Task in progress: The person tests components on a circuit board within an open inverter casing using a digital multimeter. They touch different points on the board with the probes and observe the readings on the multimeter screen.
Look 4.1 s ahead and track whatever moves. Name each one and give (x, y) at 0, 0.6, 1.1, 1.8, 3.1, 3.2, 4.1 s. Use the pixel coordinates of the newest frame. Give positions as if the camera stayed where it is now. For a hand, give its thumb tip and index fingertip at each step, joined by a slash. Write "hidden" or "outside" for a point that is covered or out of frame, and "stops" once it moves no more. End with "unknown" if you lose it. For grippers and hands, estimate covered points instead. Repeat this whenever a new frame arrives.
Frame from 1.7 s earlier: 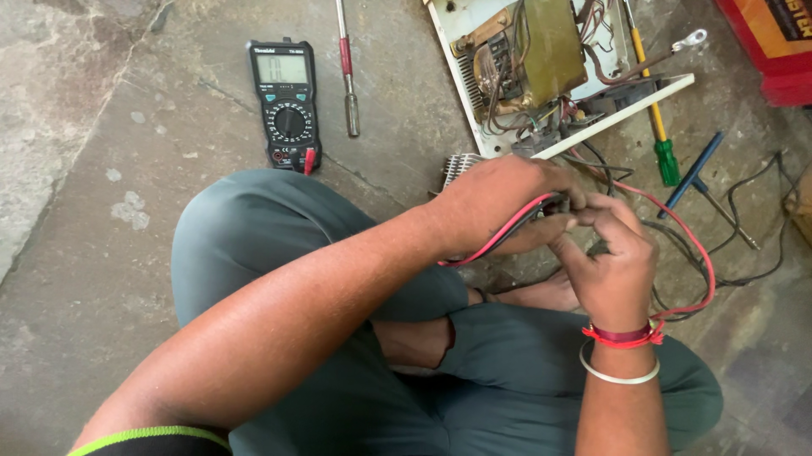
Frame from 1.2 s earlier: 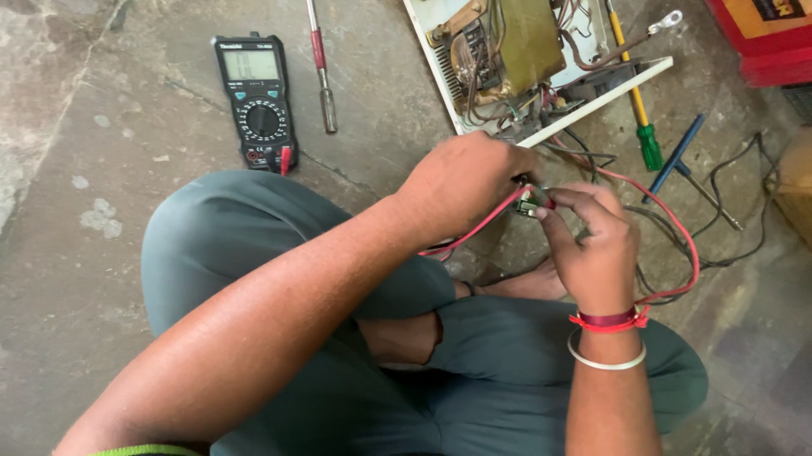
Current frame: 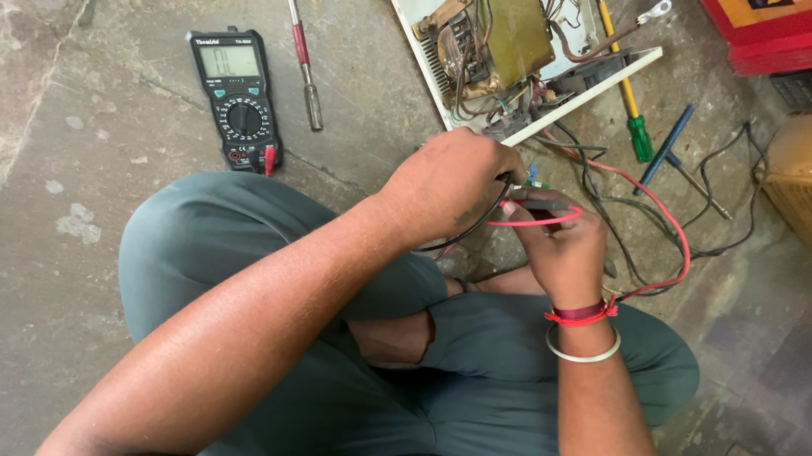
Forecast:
left hand: (501, 187)/(512, 187) (501, 191)/(510, 188) (497, 191)/(509, 188) (489, 184)/(507, 183) (542, 184)/(537, 169) (545, 194)/(540, 178) (514, 165)/(536, 140)
right hand: (508, 209)/(520, 198) (506, 206)/(519, 192) (504, 206)/(519, 194) (511, 207)/(521, 189) (411, 132)/(421, 119) (411, 135)/(421, 122) (521, 179)/(527, 161)

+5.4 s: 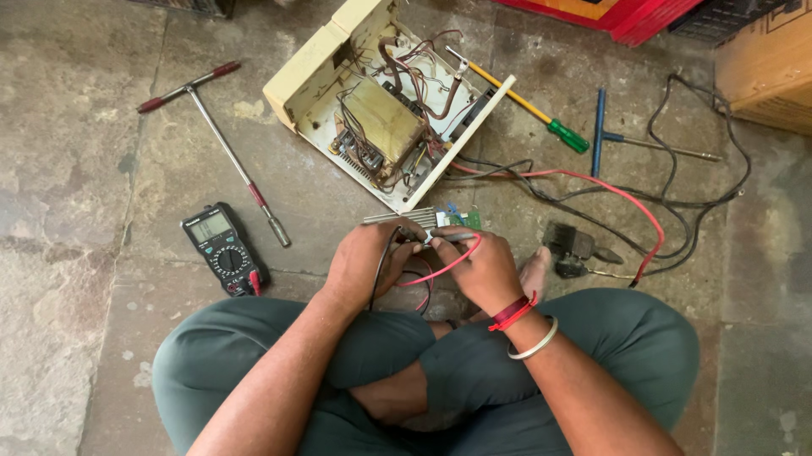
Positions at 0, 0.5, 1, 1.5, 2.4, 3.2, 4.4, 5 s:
red multimeter probe: (454, 236) (453, 236) (453, 235) (456, 231) (454, 231) (444, 231) (421, 272) (402, 250)
black multimeter probe: (398, 233) (401, 233) (403, 237) (417, 232) (418, 227) (405, 239) (463, 247) (458, 244)
left hand: (413, 245)/(417, 232) (414, 244)/(417, 232) (412, 246)/(408, 235) (411, 241)/(410, 234) (409, 233)/(410, 230) (415, 243)/(411, 231) (423, 289)/(433, 236) (410, 258)/(409, 247)
right hand: (436, 243)/(438, 235) (436, 243)/(436, 236) (434, 242)/(437, 233) (435, 243)/(443, 235) (432, 243)/(444, 236) (438, 242)/(449, 229) (466, 251)/(478, 225) (436, 253)/(440, 240)

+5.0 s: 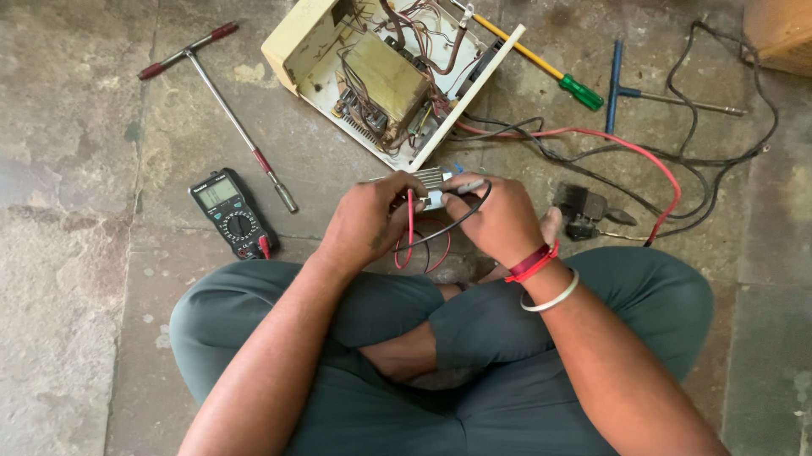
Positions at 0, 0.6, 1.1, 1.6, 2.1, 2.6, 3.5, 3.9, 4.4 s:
red multimeter probe: (410, 194) (403, 189) (404, 190) (403, 189) (406, 185) (408, 185) (404, 185) (407, 178) (405, 175)
black multimeter probe: (467, 189) (457, 189) stops
left hand: (419, 202)/(417, 191) (420, 202)/(417, 192) (422, 202)/(417, 193) (422, 199)/(417, 191) (415, 200)/(407, 193) (406, 204)/(403, 198) (413, 203)/(403, 193) (400, 195)/(401, 186) (401, 195)/(400, 185)
right hand: (445, 199)/(448, 185) (435, 201)/(439, 190) (434, 203)/(440, 191) (432, 202)/(438, 192) stops

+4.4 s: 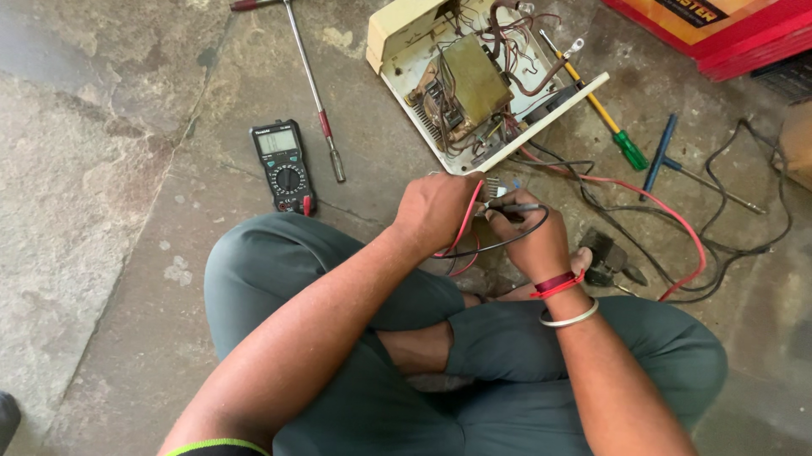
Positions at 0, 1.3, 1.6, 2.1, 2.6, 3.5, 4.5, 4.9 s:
red multimeter probe: (480, 185) (482, 183) (481, 183) (485, 185) (483, 189) (479, 212) (489, 158) (480, 201)
black multimeter probe: (518, 208) (517, 208) (516, 207) (520, 209) (522, 214) (516, 232) (668, 234) (609, 239)
left hand: (471, 202)/(471, 193) (467, 199)/(470, 191) (469, 199)/(471, 190) (471, 203)/(474, 193) (473, 209)/(474, 203) (477, 223)/(479, 214) (517, 171)/(512, 146) (496, 210)/(506, 188)
right hand: (492, 216)/(497, 209) (491, 213)/(499, 205) (491, 213)/(500, 206) (495, 216)/(503, 207) (506, 226)/(511, 214) (497, 239)/(503, 230) (640, 235)/(659, 227) (591, 235)/(591, 222)

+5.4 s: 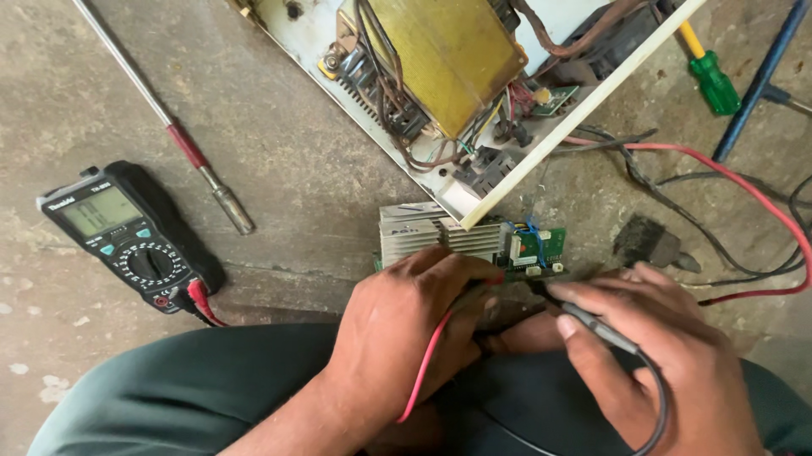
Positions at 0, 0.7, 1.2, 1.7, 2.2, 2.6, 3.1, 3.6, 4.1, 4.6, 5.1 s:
black multimeter probe: (586, 318) (559, 317) (556, 316) (559, 305) (568, 300) (569, 293) (567, 293) (565, 294) (561, 297) (549, 299) (532, 299)
left hand: (481, 306)/(488, 275) (475, 303)/(477, 277) (470, 295)/(473, 277) (463, 305)/(463, 284) (464, 303)/(469, 284) (462, 302)/(465, 280) (460, 306)/(462, 282) (460, 305)/(461, 278) (456, 305)/(460, 279) (452, 301)/(454, 275) (443, 293)/(455, 275)
right hand: (570, 325)/(573, 290) (547, 326)/(547, 283) (543, 323)/(539, 275) (546, 317)/(552, 279) (556, 309)/(554, 272) (557, 305)/(557, 270) (550, 302)/(549, 268) (548, 303)/(548, 267) (542, 305)/(545, 270) (529, 303)/(531, 270) (524, 308)/(518, 275)

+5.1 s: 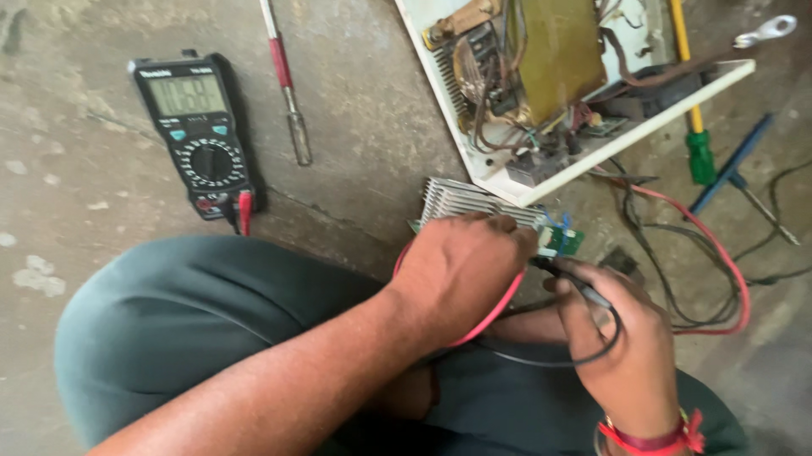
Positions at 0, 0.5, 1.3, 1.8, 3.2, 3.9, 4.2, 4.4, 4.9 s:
red multimeter probe: hidden hidden hidden hidden (676, 333) (600, 297) (582, 284) (573, 280) (573, 279)
black multimeter probe: (576, 282) (576, 283) (576, 280) (579, 283) (541, 247) (533, 243) (532, 247) (531, 248) (528, 258)
left hand: (505, 262)/(514, 250) (503, 262)/(510, 254) (502, 261)/(508, 248) (510, 262)/(513, 253) (528, 264)/(548, 242) (516, 246)/(531, 236) (511, 246)/(521, 238) (511, 247)/(520, 238) (502, 255)/(520, 240)
right hand: (568, 288)/(566, 262) (565, 292)/(562, 271) (570, 290)/(567, 259) (568, 291)/(569, 266) (632, 295)/(639, 265) (569, 288)/(571, 271) (561, 281)/(563, 258) (556, 281)/(558, 256) (554, 276)/(551, 259)

